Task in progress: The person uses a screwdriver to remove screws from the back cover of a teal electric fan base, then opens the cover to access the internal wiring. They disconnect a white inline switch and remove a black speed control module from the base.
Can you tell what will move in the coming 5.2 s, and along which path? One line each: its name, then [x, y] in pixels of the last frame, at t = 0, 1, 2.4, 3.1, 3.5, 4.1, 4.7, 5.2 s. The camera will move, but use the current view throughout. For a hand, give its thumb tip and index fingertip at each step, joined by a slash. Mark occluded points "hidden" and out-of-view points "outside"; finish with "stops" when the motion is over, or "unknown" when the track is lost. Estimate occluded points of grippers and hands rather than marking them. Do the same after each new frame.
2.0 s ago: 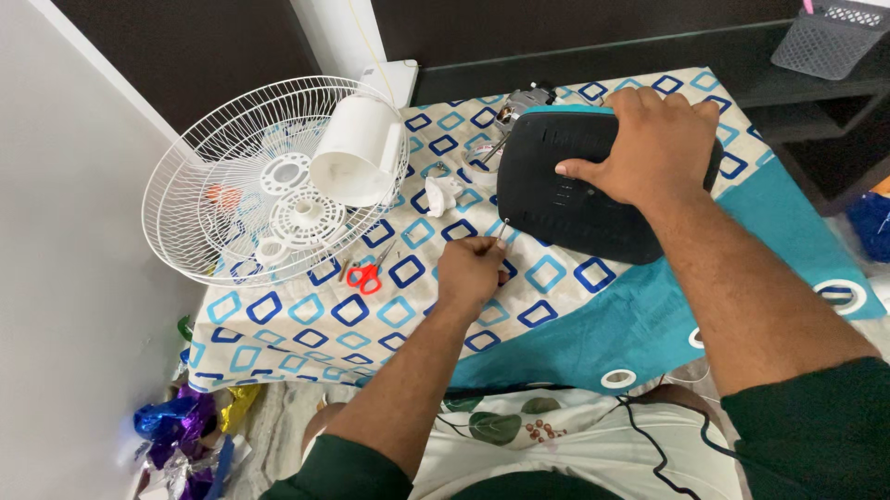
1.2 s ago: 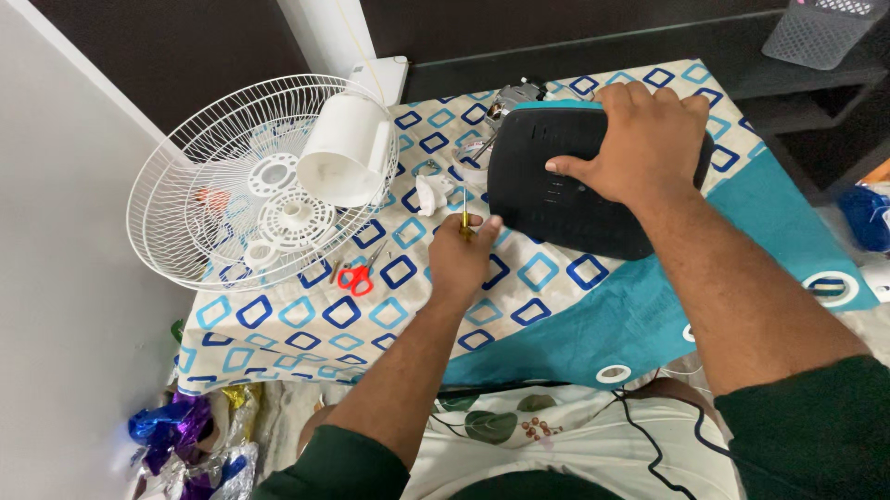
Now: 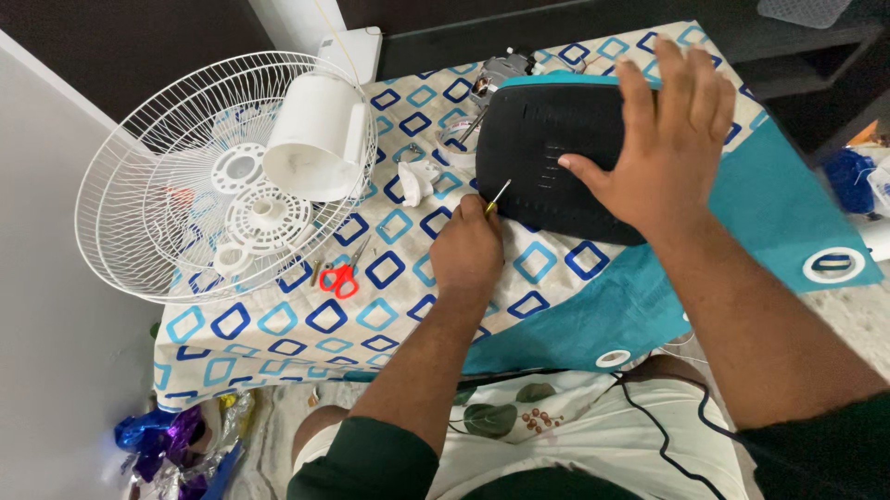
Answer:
yellow-handled screwdriver: [492, 206] [493, 201] [438, 212] [384, 222] [454, 194] [458, 200] [455, 215] [447, 212]
black fan base cover: [577, 161] [601, 162] [601, 163] [601, 163] [601, 163] [594, 159] [594, 190] [594, 199]
teal fan base: [563, 81] [563, 81] [615, 84] [603, 83] [606, 82] [600, 84] [602, 158] [602, 158]
left hand: [492, 209]/[478, 211] [503, 204]/[484, 207] [447, 218]/[438, 208] [390, 227]/[386, 217] [468, 192]/[480, 179] [494, 191]/[477, 203] [498, 215]/[488, 220] [480, 208]/[481, 217]
right hand: [575, 157]/[635, 74] [638, 192]/[646, 172] [638, 194]/[645, 176] [636, 194]/[649, 172] [639, 194]/[648, 174] [625, 193]/[646, 175] [656, 195]/[698, 152] [680, 217]/[667, 220]

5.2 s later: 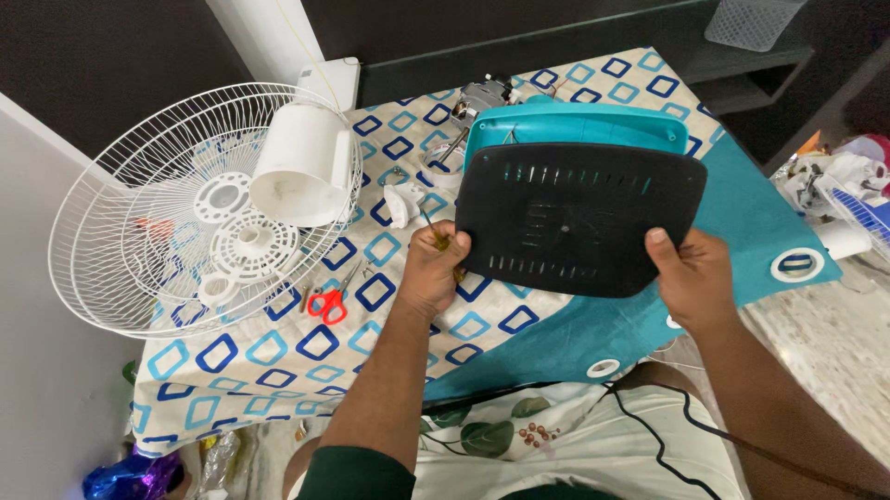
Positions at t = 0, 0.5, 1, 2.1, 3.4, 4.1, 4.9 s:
yellow-handled screwdriver: [437, 237] [441, 236] [444, 236] [498, 270] [548, 276] [531, 262] [532, 254]
black fan base cover: [576, 218] [829, 118] [751, 157] [728, 162] stops
teal fan base: [577, 132] [577, 132] [577, 132] [577, 132] [583, 186] stops
left hand: [468, 232]/[469, 241] [471, 220]/[477, 222] [475, 221]/[481, 222] [487, 235]/[503, 259] [504, 221]/[461, 190] [533, 279]/[519, 274] [531, 270]/[528, 261]
right hand: [655, 231]/[643, 234] outside/[842, 187] [757, 196]/[747, 225] [549, 292]/[559, 271] [537, 275]/[536, 286] [560, 229]/[549, 226] [564, 207]/[549, 216]

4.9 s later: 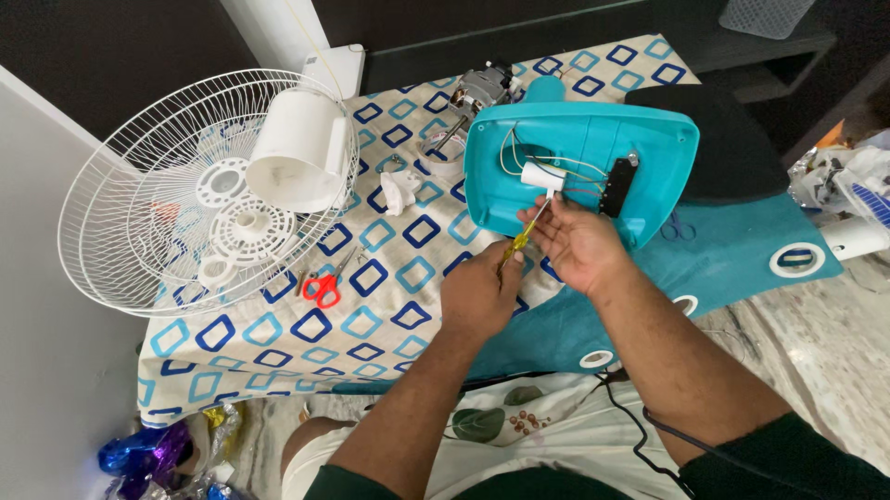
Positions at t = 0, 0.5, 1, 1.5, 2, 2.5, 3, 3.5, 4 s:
yellow-handled screwdriver: [521, 240] [522, 239] [537, 234] [539, 232] [539, 240] [544, 242] [548, 246] [542, 244] [540, 245]
white cylindrical capacitor with wires: [542, 176] [542, 176] [537, 180] [537, 184] [533, 187] [534, 189] [532, 192] [529, 198] [528, 200]
left hand: [519, 255]/[518, 247] [519, 258]/[518, 249] [529, 243]/[546, 263] [540, 246]/[538, 265] [535, 234]/[547, 251] [538, 226]/[553, 258] [546, 226]/[559, 249] [541, 228]/[552, 244] [535, 227]/[546, 244]

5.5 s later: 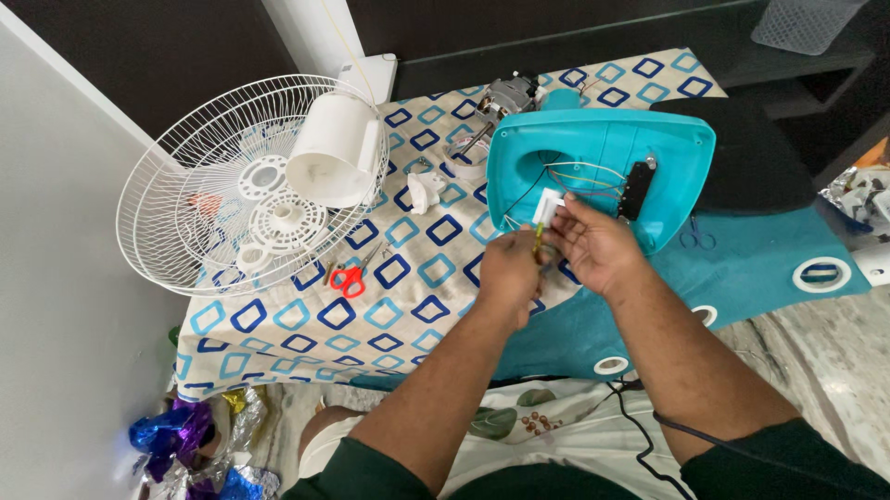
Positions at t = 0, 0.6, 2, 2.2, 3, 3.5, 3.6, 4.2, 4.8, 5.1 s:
yellow-handled screwdriver: [538, 236] [530, 212] [508, 218] [510, 222] [523, 220] [524, 220] [524, 220] [525, 224] [532, 229] [520, 230]
left hand: [529, 226]/[546, 246] [552, 228]/[529, 194] [539, 227]/[520, 216] [541, 232]/[520, 226] [543, 225]/[535, 204] [544, 230]/[535, 208] [544, 230]/[535, 207] [540, 229]/[527, 205] [545, 235]/[545, 223] [526, 236]/[523, 227]
right hand: [571, 197]/[564, 208] [566, 202]/[564, 206] [563, 220]/[556, 225] [565, 217]/[555, 222] [564, 219]/[558, 225] [570, 220]/[559, 223] [570, 221]/[560, 225] [575, 222]/[566, 229] [559, 229]/[551, 233] [562, 221]/[550, 235]

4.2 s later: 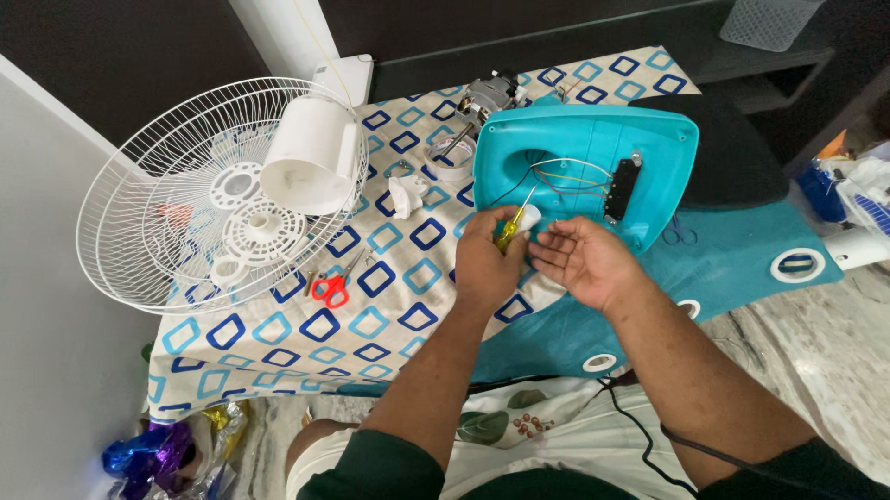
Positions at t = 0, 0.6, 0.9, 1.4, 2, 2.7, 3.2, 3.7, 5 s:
yellow-handled screwdriver: [512, 228] [519, 233] [505, 234] [360, 254] [418, 226] [420, 239] [415, 246] stops
white cylindrical capacitor with wires: [527, 218] [543, 220] [536, 221] [532, 224] [524, 227] [513, 260] [504, 275] [513, 303] [513, 307]
left hand: [527, 233]/[514, 210] [532, 240]/[533, 227] [514, 241]/[510, 232] [361, 260]/[357, 252] [430, 239]/[423, 222] [442, 240]/[433, 230] [496, 231]/[499, 222] [502, 244]/[500, 231] [503, 254]/[502, 248]
right hand: [561, 224]/[553, 232] [546, 232]/[538, 236] [548, 224]/[537, 238] [545, 227]/[535, 241] [518, 248]/[521, 223] [501, 277]/[509, 251] [499, 295]/[497, 272] [509, 229]/[509, 238] [525, 226]/[519, 239]

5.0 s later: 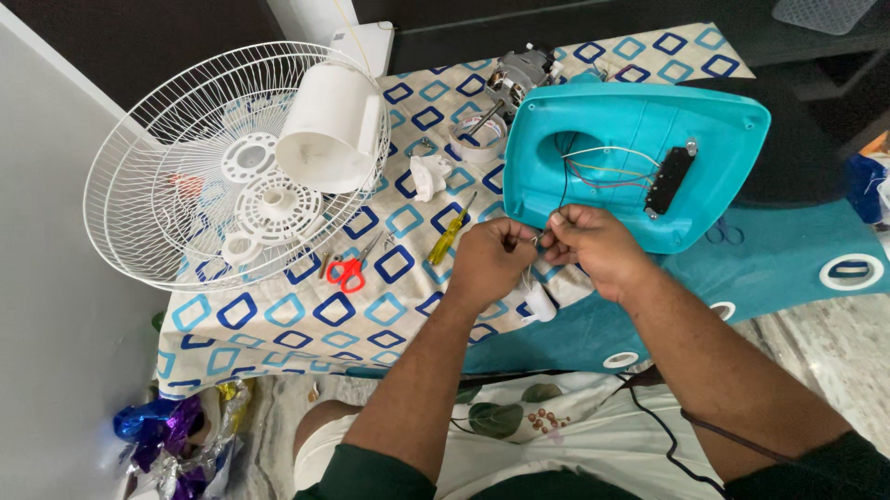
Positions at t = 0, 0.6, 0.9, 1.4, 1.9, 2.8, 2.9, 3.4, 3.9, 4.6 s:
white cylindrical capacitor with wires: [538, 301] [538, 299] [537, 298] [531, 265] [539, 283] [536, 300] stops
left hand: [532, 246]/[531, 240] [525, 244]/[529, 241] [521, 238]/[525, 241] [483, 209]/[493, 213] [509, 225]/[515, 227] [528, 240]/[532, 241] stops
right hand: [555, 217]/[547, 231] [555, 220]/[552, 213] [551, 225]/[548, 217] [533, 287]/[528, 254] [534, 254]/[535, 255] [538, 245]/[535, 250] [539, 245]/[535, 250] [538, 243]/[536, 251] [540, 239]/[538, 247] [552, 219]/[546, 242]

